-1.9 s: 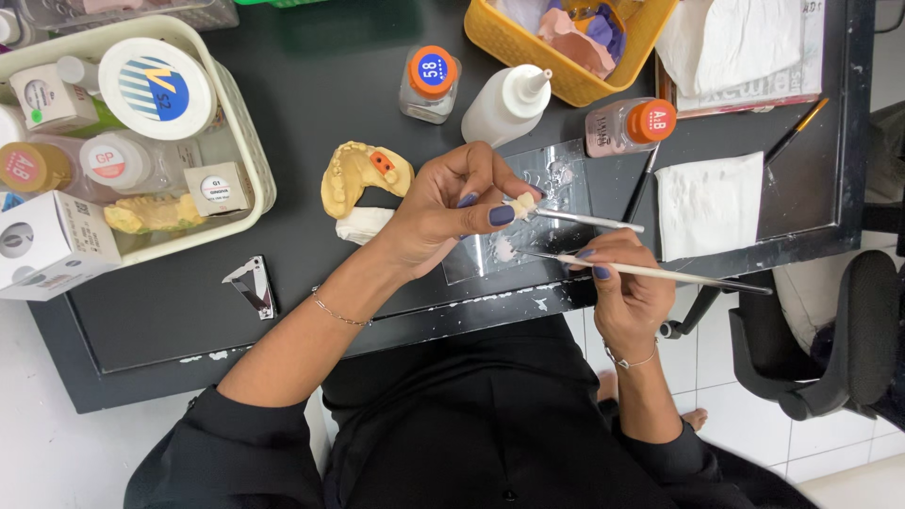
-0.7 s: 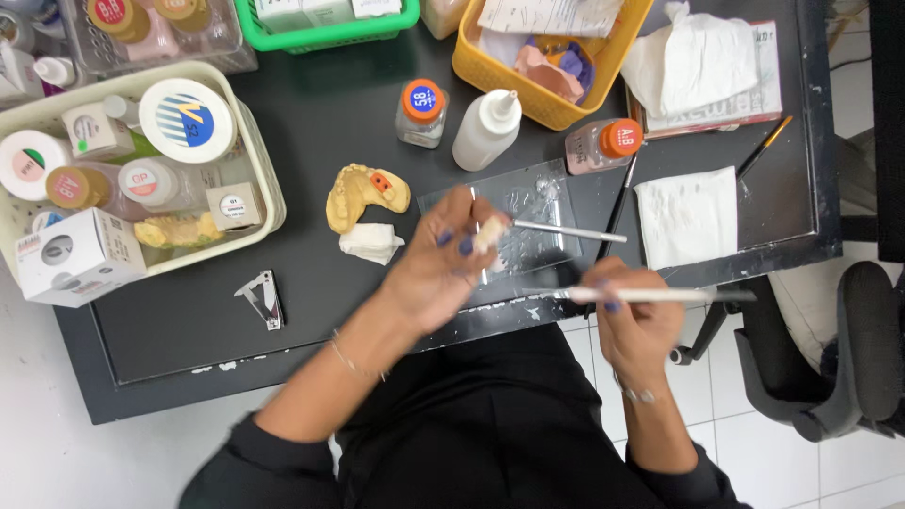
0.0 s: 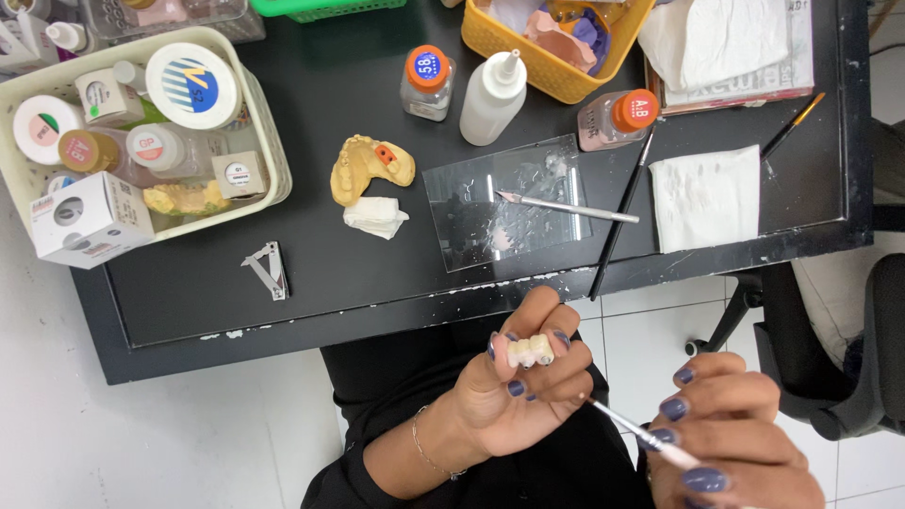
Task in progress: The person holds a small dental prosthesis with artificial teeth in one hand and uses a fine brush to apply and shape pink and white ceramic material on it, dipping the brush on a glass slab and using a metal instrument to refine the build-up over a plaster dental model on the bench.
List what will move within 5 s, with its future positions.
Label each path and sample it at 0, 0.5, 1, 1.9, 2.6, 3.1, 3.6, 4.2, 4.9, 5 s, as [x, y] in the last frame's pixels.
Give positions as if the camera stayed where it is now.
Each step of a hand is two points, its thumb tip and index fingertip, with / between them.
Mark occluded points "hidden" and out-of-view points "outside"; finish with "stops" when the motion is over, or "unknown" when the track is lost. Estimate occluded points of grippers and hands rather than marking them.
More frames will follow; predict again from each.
small ivory dental bridge: [530, 351] [591, 383] [544, 386] [557, 425] [546, 406] [546, 402] [547, 397] [550, 401] [546, 392] [546, 392]
fine white-handled brush: [682, 458] [771, 449] [700, 441] [663, 475] [651, 469] [651, 465] [656, 464] [662, 468] [655, 456] [652, 453]
left hand: [493, 342]/[514, 346] [565, 385]/[540, 332] [513, 379]/[518, 335] [532, 439]/[505, 392] [525, 426]/[499, 379] [528, 422]/[500, 375] [528, 418]/[502, 373] [532, 420]/[509, 375] [529, 412]/[502, 363] [528, 412]/[500, 364]
right hand: [683, 473]/[698, 461] [752, 451]/[750, 432] [703, 436]/[702, 431] [704, 463]/[707, 460] [636, 440]/[655, 447] [638, 440]/[655, 448] [644, 437]/[650, 443] [649, 441]/[656, 449] stops

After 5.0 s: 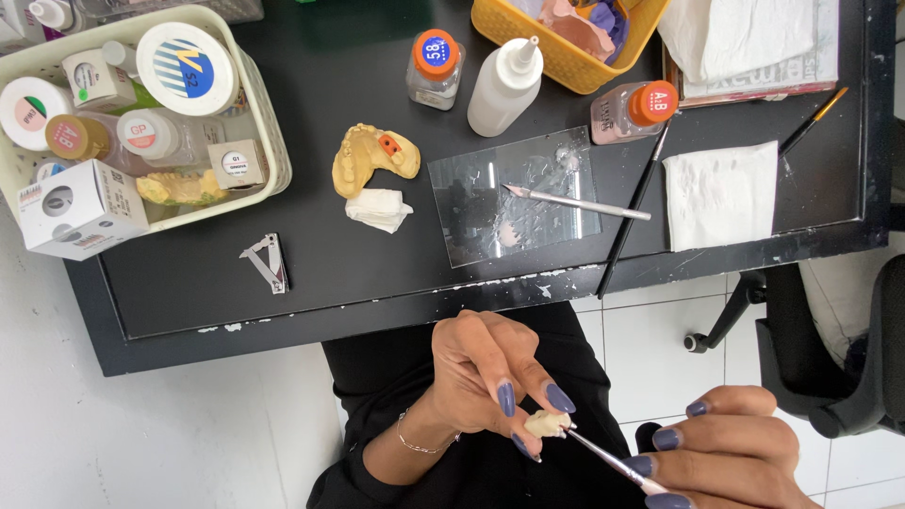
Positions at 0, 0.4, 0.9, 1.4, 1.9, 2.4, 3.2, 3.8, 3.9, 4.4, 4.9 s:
small ivory dental bridge: [547, 423] [546, 421] [545, 417] [549, 416] [546, 415] [547, 413] [548, 413] [551, 402] [551, 401] stops
left hand: [528, 443]/[500, 391] [526, 441]/[500, 391] [526, 436]/[499, 386] [528, 434]/[508, 388] [524, 434]/[507, 388] [525, 430]/[504, 386] [526, 429]/[508, 386] [526, 418]/[515, 366] [527, 414]/[514, 363] stops
right hand: [652, 476]/[659, 489] [660, 470]/[652, 471] [652, 473]/[658, 482] [657, 471]/[671, 480] [645, 474]/[658, 482] [651, 476]/[660, 482] [645, 478]/[662, 483] [660, 467]/[673, 472] stops

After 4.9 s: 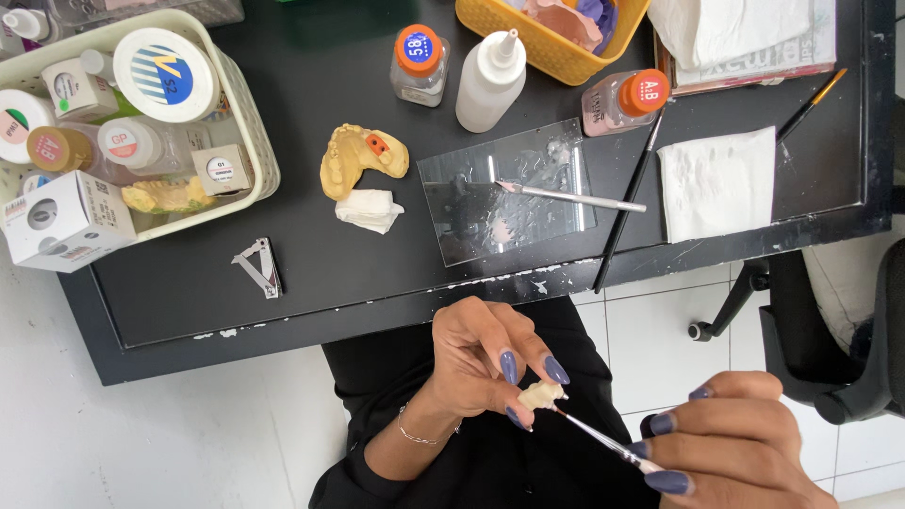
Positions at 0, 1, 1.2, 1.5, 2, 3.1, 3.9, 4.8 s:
small ivory dental bridge: [542, 394] [542, 391] [542, 391] [543, 392] [548, 392] [541, 376] [521, 341] [524, 346]
fine white-handled brush: [655, 471] [651, 463] [653, 463] [650, 456] [651, 462] [653, 455] [655, 436] [638, 443]
left hand: [524, 413]/[502, 358] [519, 408]/[504, 356] [521, 410]/[504, 357] [524, 410]/[506, 355] [534, 416]/[511, 356] [527, 406]/[508, 347] [508, 359]/[471, 328] [507, 362]/[473, 332]
right hand: [643, 460]/[671, 469] [643, 442]/[673, 452] [653, 456]/[681, 464] [655, 448]/[675, 454] [642, 454]/[668, 462] [650, 436]/[668, 454] [695, 479]/[678, 447] [666, 477]/[647, 454]

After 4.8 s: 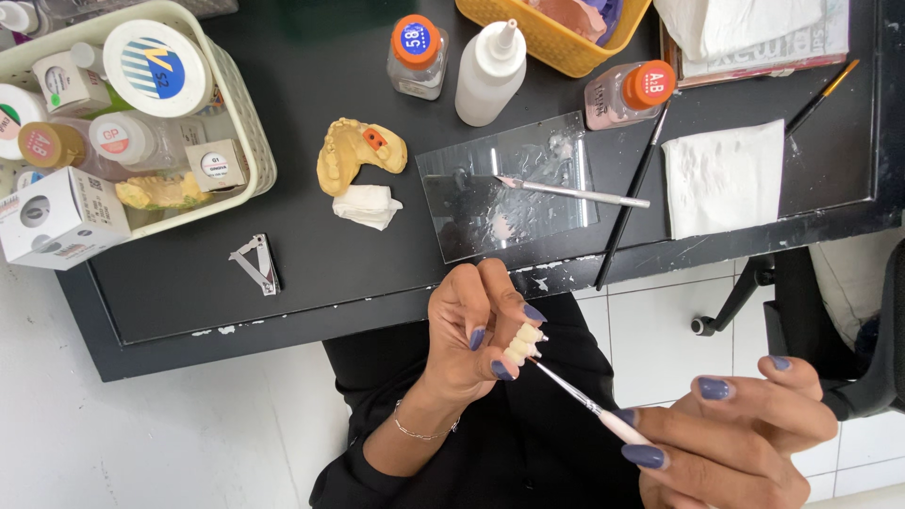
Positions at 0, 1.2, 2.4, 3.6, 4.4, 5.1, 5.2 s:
small ivory dental bridge: [525, 344] [478, 281] [552, 379] [557, 376] stops
fine white-handled brush: [641, 444] [783, 421] [702, 478] [695, 476] [708, 478] [708, 470] [714, 472]
left hand: [507, 361]/[473, 329] [449, 291]/[452, 272] [538, 398]/[511, 348] [542, 394]/[514, 345] stops
right hand: [669, 480]/[650, 454] [765, 442]/[762, 423] [796, 399]/[731, 443] [816, 391]/[795, 460] [803, 413]/[834, 496] [821, 401]/[853, 485] [820, 396]/[844, 474]

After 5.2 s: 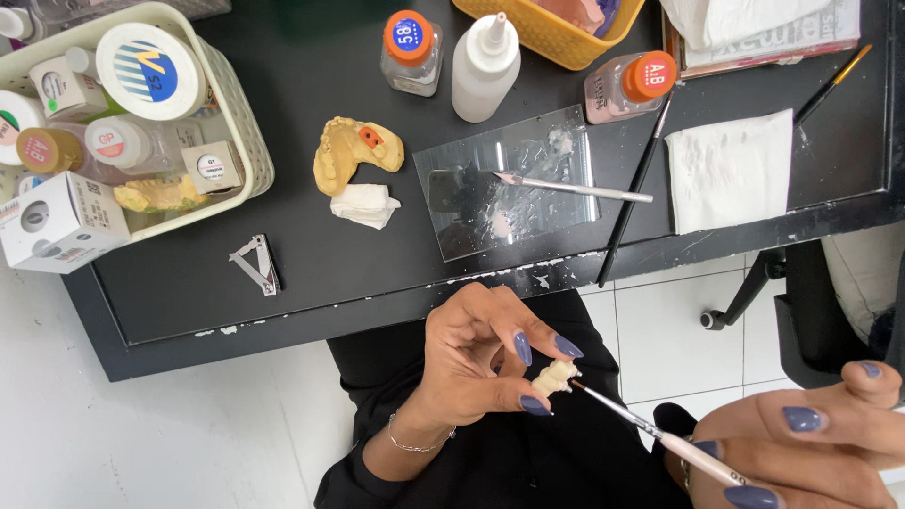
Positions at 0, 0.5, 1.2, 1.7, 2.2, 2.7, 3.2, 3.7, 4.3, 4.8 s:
small ivory dental bridge: [554, 378] [556, 380] [555, 392] [559, 392] [559, 390] [490, 349] [489, 338] [493, 336] stops
fine white-handled brush: [717, 469] [719, 469] [711, 470] [719, 483] [706, 480] [808, 339] [710, 451] [680, 449] [686, 456] [680, 446]
left hand: [539, 397]/[511, 343] [541, 398]/[514, 345] [536, 407]/[515, 354] [538, 404]/[521, 353] [540, 404]/[523, 352] [473, 366]/[454, 320] [459, 318]/[479, 316] [461, 310]/[485, 316] [467, 311]/[490, 316] [469, 309]/[492, 315]
right hand: [827, 393]/[850, 473] [827, 401]/[872, 495] [822, 418]/[851, 462] [818, 427]/[869, 500] [807, 434]/[844, 493] [812, 371]/[797, 349] outside/[744, 469] [753, 499]/[712, 452] [710, 457]/[724, 449] [722, 477]/[711, 453]

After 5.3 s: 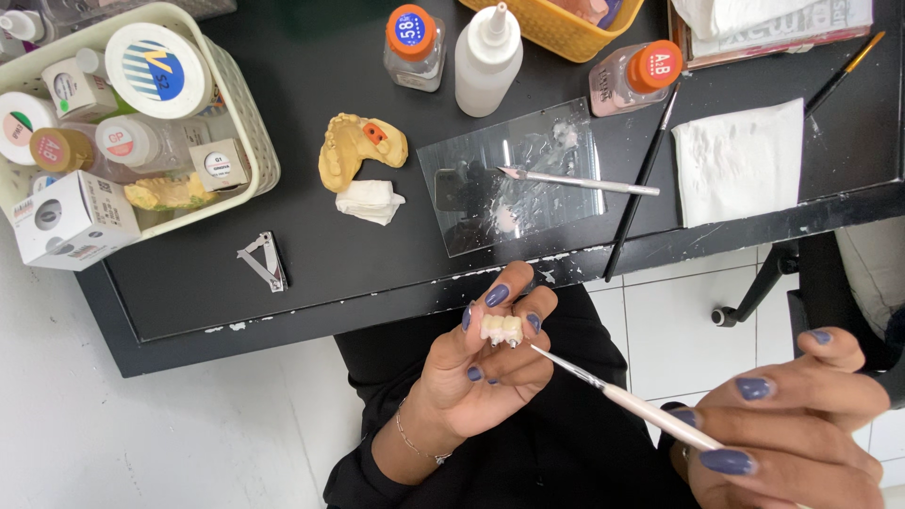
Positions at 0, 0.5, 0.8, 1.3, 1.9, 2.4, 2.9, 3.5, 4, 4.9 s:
small ivory dental bridge: [502, 329] [519, 316] [560, 351] [578, 362] [574, 366] [535, 315] [533, 314] [533, 318] [533, 322] [540, 325]
fine white-handled brush: [699, 440] [751, 385] [707, 361] [663, 377] [732, 380] [697, 443] [682, 433] [687, 450] [685, 445] [695, 454]
left hand: [468, 305]/[493, 306] [488, 318]/[497, 302] [540, 363]/[519, 321] [557, 374]/[548, 324] [547, 370]/[547, 326] [500, 311]/[517, 310] [500, 316]/[511, 309] [509, 333]/[502, 309] [512, 338]/[500, 312] [517, 338]/[506, 312]
right hand: [741, 476]/[736, 450] [693, 419]/[702, 406] [609, 390]/[665, 399] [592, 404]/[634, 419] [673, 419]/[700, 411] [687, 445]/[707, 454] [673, 430]/[702, 442] [678, 442]/[695, 459] [675, 442]/[702, 463] [683, 455]/[699, 471]

